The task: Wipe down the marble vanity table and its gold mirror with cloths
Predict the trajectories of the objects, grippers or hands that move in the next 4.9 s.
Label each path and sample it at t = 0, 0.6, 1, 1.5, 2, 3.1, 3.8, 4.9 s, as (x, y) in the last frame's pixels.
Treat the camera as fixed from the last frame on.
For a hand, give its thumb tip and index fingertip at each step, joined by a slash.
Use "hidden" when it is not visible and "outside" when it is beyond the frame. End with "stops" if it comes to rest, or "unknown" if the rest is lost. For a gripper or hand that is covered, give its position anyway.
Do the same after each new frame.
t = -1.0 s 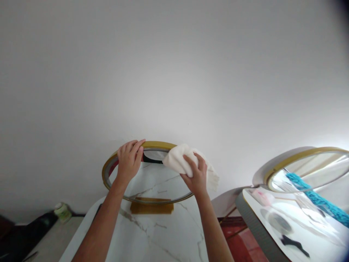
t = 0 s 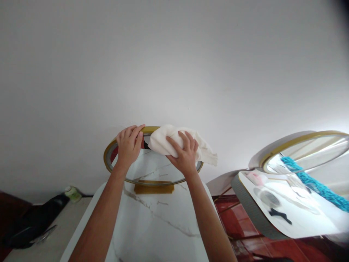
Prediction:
white cloth: (177, 143) (190, 151) (174, 142) (185, 149) (186, 148) (190, 152) (173, 142) (181, 145)
right hand: (166, 152)/(169, 138) (184, 157)/(189, 146) (162, 152)/(163, 137) (176, 155)/(181, 143) (178, 156)/(183, 144) (185, 157)/(189, 148) (161, 152)/(160, 137) (170, 153)/(172, 140)

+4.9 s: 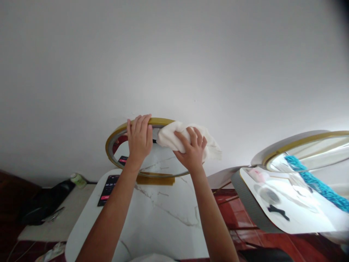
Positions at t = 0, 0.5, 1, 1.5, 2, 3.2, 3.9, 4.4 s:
white cloth: (185, 139) (188, 140) (190, 142) (186, 139) (195, 149) (194, 149) (183, 138) (194, 146)
right hand: (174, 147)/(177, 134) (177, 148)/(180, 135) (181, 148)/(185, 137) (174, 147)/(178, 134) (191, 155)/(197, 145) (188, 153)/(195, 144) (169, 147)/(172, 133) (186, 153)/(191, 142)

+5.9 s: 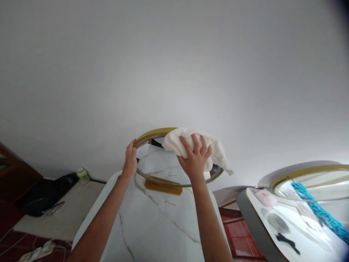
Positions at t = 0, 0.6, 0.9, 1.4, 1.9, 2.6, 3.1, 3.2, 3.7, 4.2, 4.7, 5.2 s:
white cloth: (194, 146) (161, 157) (164, 150) (156, 160) (162, 154) (162, 153) (155, 158) (155, 158) (160, 153) (157, 159) (156, 159) (158, 155)
right hand: (179, 152)/(182, 139) (146, 168)/(140, 154) (151, 157)/(151, 142) (145, 166)/(141, 151) (150, 158)/(152, 143) (152, 158)/(153, 143) (143, 164)/(142, 149) (144, 164)/(143, 149) (149, 158)/(149, 143) (147, 163)/(145, 150) (146, 164)/(146, 150) (148, 159)/(150, 144)

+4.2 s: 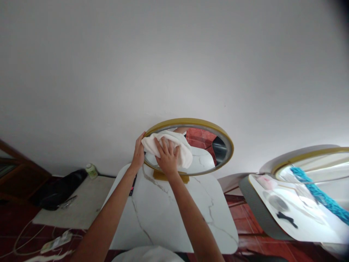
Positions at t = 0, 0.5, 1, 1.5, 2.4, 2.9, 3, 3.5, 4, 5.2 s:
white cloth: (167, 149) (167, 149) (169, 145) (166, 152) (168, 148) (167, 152) (168, 154) (170, 142) (171, 140) (168, 153)
right hand: (158, 154)/(156, 140) (157, 154)/(156, 141) (160, 150)/(161, 135) (157, 156)/(156, 143) (160, 152)/(159, 138) (159, 156)/(158, 143) (160, 159)/(158, 145) (162, 147)/(164, 132) (164, 145)/(166, 129) (160, 158)/(159, 143)

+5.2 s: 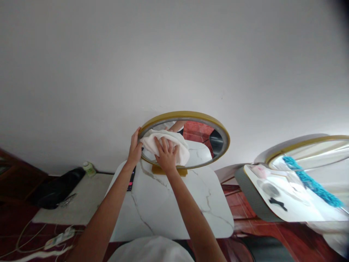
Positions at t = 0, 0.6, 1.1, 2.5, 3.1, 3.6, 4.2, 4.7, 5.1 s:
white cloth: (166, 148) (169, 163) (162, 162) (162, 166) (163, 168) (163, 169) (160, 166) (159, 164) (163, 168)
left hand: (143, 140)/(139, 129) (145, 163)/(144, 156) (145, 163)/(143, 156) (143, 160)/(144, 156) stops
right hand: (157, 153)/(156, 139) (163, 168)/(158, 158) (153, 167)/(150, 156) (156, 168)/(152, 158) (157, 170)/(153, 159) (159, 171)/(154, 160) (155, 170)/(152, 158) (153, 168)/(151, 156) (159, 173)/(157, 160)

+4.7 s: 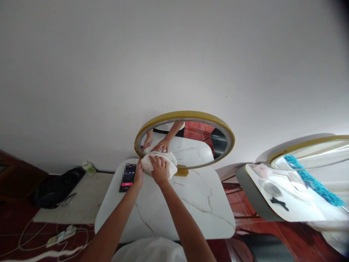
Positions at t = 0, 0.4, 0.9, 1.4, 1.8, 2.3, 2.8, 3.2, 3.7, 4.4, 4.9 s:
white cloth: (159, 165) (163, 169) (159, 163) (161, 162) (162, 170) (164, 163) (164, 165) (164, 170) (167, 166) (168, 166) (163, 162)
right hand: (154, 169)/(151, 157) (160, 174)/(157, 160) (155, 167)/(154, 154) (158, 167)/(157, 154) (160, 173)/(157, 161) (163, 170)/(162, 156) (164, 171)/(163, 158) (163, 174)/(162, 161) (166, 170)/(167, 157) (166, 170)/(166, 158) (160, 168)/(159, 154)

